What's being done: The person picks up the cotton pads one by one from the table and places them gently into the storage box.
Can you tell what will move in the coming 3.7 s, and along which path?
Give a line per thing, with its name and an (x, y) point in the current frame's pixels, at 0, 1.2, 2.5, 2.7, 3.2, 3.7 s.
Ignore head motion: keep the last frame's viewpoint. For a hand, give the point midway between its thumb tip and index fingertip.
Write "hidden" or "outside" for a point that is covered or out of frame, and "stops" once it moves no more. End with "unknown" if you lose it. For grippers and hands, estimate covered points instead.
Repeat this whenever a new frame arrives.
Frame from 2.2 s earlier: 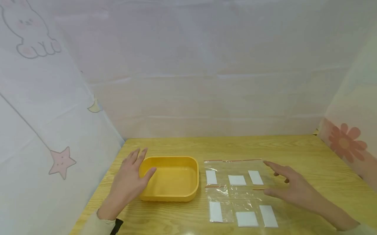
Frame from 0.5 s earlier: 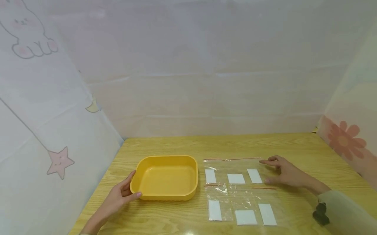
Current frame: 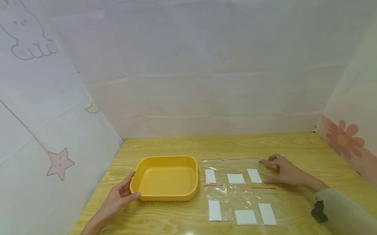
cotton pad in clear zip bag: (256, 172) (255, 172) (256, 171) (257, 171) (255, 168) (239, 153)
right hand: (267, 173) (265, 175) (263, 172) (263, 169) (263, 166) (245, 154)

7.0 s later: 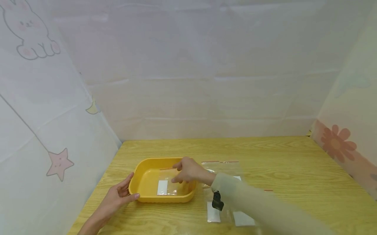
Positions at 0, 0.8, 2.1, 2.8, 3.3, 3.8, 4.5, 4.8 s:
right hand: (176, 176) (226, 157) (245, 175) (243, 174) (243, 176) (242, 175) (242, 170) (240, 169)

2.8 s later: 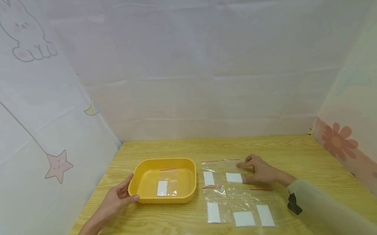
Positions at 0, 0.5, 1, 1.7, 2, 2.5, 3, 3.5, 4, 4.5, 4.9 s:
cotton pad in clear zip bag: (233, 172) (234, 172) (232, 170) (237, 166) (237, 165) (234, 163) (219, 157) (194, 157) (174, 168) (165, 179) (166, 181)
right hand: (244, 174) (243, 176) (242, 175) (242, 170) (240, 169) (238, 165) (224, 157) (200, 157) (178, 169) (168, 180) (168, 182)

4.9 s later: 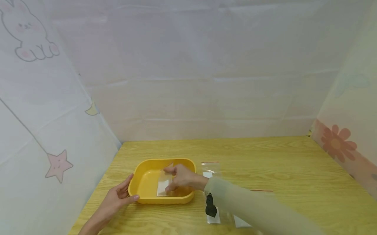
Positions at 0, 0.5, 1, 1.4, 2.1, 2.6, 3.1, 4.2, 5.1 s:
cotton pad in clear zip bag: (264, 194) (264, 194) (264, 194) (264, 194) (264, 194) (264, 194) (271, 208) (253, 183) (252, 181)
right hand: (168, 182) (168, 184) (168, 184) (174, 183) (217, 160) (250, 189) (272, 210) (259, 188) (261, 184)

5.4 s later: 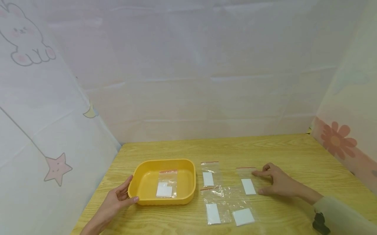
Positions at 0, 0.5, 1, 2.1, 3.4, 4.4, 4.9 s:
cotton pad in clear zip bag: (250, 182) (250, 183) (252, 184) (250, 177) (200, 161) (166, 180) (165, 184)
right hand: (260, 183) (260, 188) (261, 187) (257, 175) (203, 160) (168, 177) (167, 180)

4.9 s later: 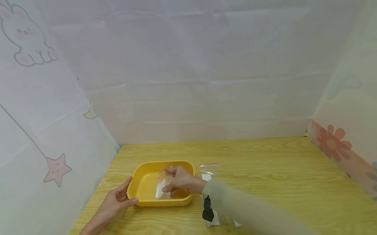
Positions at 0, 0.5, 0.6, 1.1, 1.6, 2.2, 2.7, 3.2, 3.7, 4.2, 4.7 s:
cotton pad in clear zip bag: (236, 223) (236, 223) (236, 223) (236, 223) (236, 223) (236, 223) (242, 212) (246, 196) (246, 190) stops
right hand: (167, 181) (167, 185) (167, 185) (168, 186) (176, 179) (227, 191) (247, 212) (253, 200) (254, 191) (254, 190) (255, 194)

